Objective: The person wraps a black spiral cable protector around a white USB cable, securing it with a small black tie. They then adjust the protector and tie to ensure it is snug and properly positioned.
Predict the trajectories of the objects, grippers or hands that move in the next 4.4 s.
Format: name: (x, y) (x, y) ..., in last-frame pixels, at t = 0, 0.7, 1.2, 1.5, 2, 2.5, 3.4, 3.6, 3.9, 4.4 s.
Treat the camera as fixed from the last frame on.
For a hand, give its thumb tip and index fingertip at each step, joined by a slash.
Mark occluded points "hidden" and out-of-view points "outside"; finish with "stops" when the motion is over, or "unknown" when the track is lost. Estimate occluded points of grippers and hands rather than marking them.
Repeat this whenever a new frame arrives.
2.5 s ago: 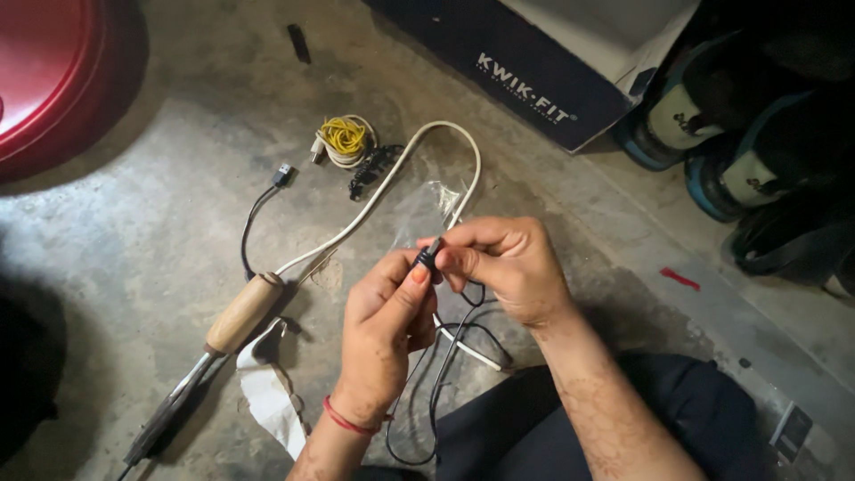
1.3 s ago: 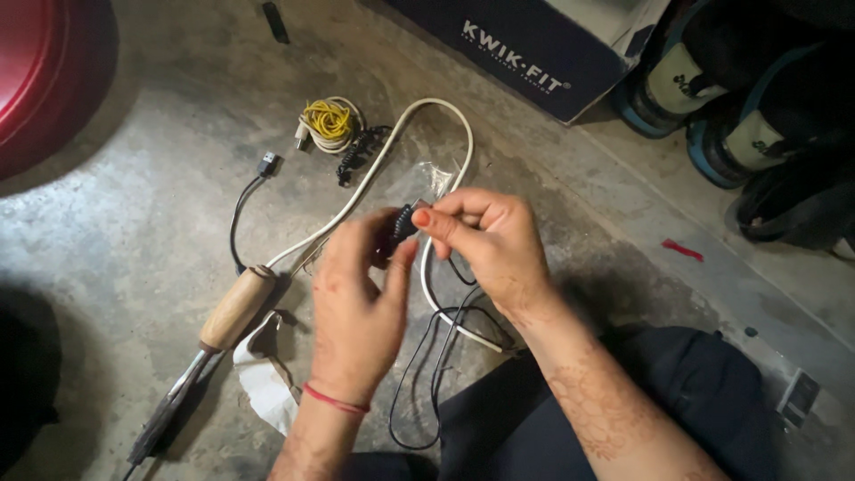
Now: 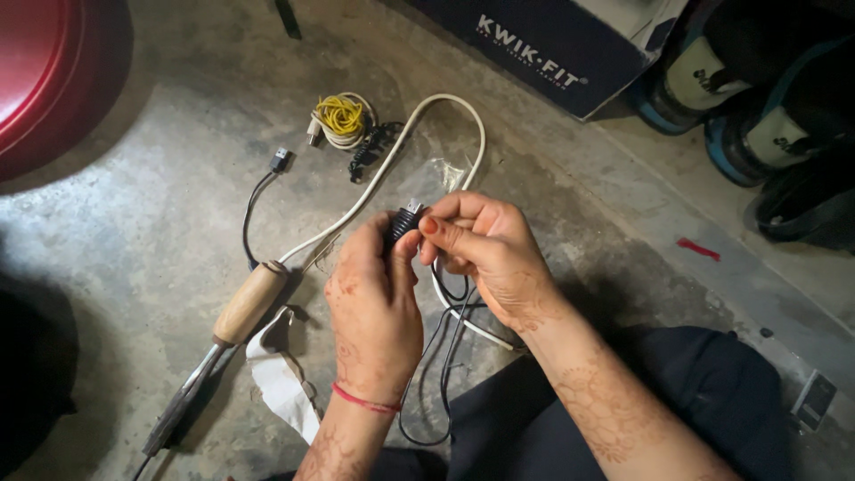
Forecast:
USB cable with black spiral-wrapped plug: (405, 222) (405, 218) (409, 216) (417, 220) (424, 231) (422, 224) (422, 222) (418, 222) (421, 226) (415, 233)
left hand: (404, 240)/(397, 221) (404, 234)/(393, 207) (402, 234)/(410, 220) (403, 234)/(421, 226) (401, 232)/(439, 225) (417, 235)/(423, 240) (421, 248)/(413, 206) (421, 247)/(413, 209) (428, 245)/(414, 212) (426, 246)/(413, 240)
right hand: (431, 222)/(427, 229) (427, 231)/(428, 230) (427, 225)/(419, 199) (431, 229)/(408, 201) (442, 228)/(427, 220) (438, 218)/(427, 218) (438, 216)/(437, 222) (436, 220)/(432, 222) (439, 215)/(431, 221) (435, 223)/(425, 229)

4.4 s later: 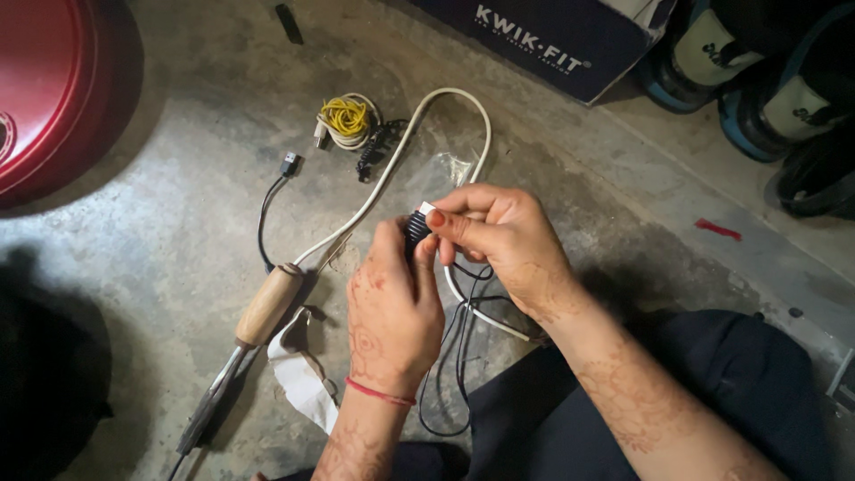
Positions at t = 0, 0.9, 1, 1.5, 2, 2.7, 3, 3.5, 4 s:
USB cable with black spiral-wrapped plug: (417, 227) (395, 249) (395, 249) (401, 259) (401, 239) (405, 233) (406, 236) (405, 236) (406, 251)
left hand: (429, 239)/(415, 234) (368, 222)/(404, 262) (368, 223)/(404, 265) (366, 223)/(406, 267) (374, 218)/(408, 243) (380, 220)/(403, 254) (380, 219)/(407, 253) (384, 213)/(409, 239) (381, 212)/(421, 276)
right hand: (435, 216)/(427, 222) (412, 236)/(400, 235) (410, 238)/(392, 226) (422, 252)/(396, 238) (417, 246)/(392, 220) (412, 249)/(379, 214) (416, 253)/(376, 221) (413, 251)/(385, 217) (429, 248)/(409, 233)

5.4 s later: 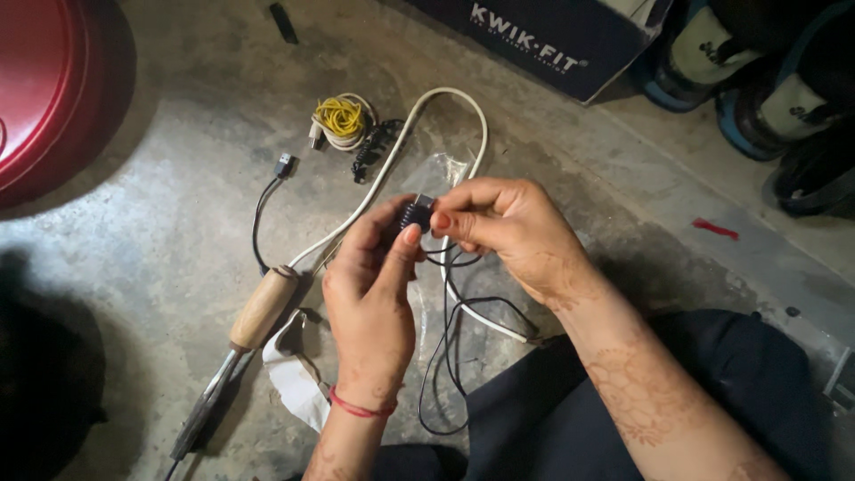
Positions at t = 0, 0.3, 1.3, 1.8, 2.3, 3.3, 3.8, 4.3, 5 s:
left hand: (415, 229)/(410, 199) (406, 230)/(416, 208) (434, 255)/(410, 201) (430, 230)/(424, 208) (422, 231)/(428, 228) (412, 228)/(419, 215) (401, 228)/(417, 224) (398, 225)/(420, 232) (423, 244)/(412, 183)
right hand: (442, 218)/(435, 213) (440, 225)/(432, 207) (439, 221)/(424, 200) (443, 217)/(433, 197) (445, 220)/(435, 205) (438, 223)/(425, 200) (435, 228)/(416, 207) stops

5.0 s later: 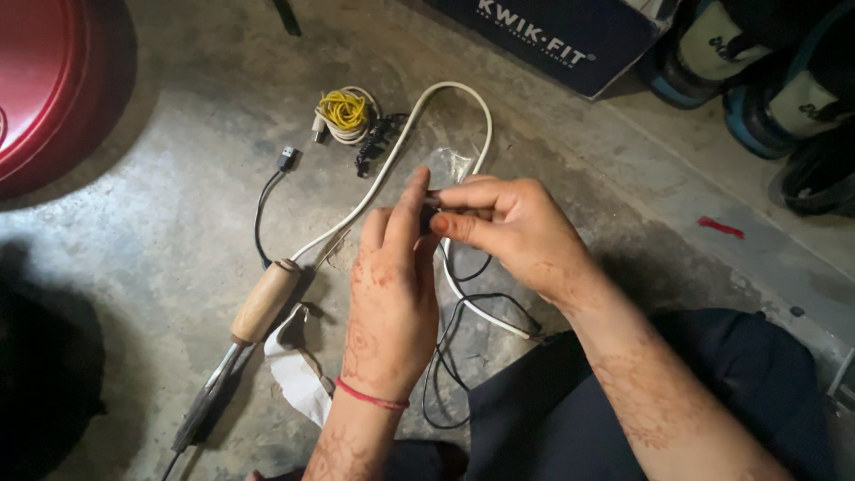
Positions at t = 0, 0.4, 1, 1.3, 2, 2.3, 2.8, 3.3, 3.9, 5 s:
USB cable with black spiral-wrapped plug: (427, 216) (405, 212) (400, 205) (398, 201) (391, 218) (381, 213) (393, 213) (402, 217) (392, 239) (381, 247)
left hand: (429, 238)/(418, 175) (412, 223)/(405, 203) (397, 213)/(399, 183) (396, 209)/(395, 183) (405, 222)/(400, 207) (374, 210)/(391, 194) (373, 201)/(396, 199) (378, 203)/(402, 205) (366, 209)/(386, 212) (344, 207)/(377, 221)
right hand: (440, 223)/(425, 200) (432, 234)/(431, 223) (431, 231)/(424, 201) (430, 226)/(419, 195) (429, 225)/(413, 202) (419, 234)/(400, 207) (423, 222)/(422, 187) (437, 218)/(416, 185) (418, 241)/(409, 213) (412, 262)/(406, 243)

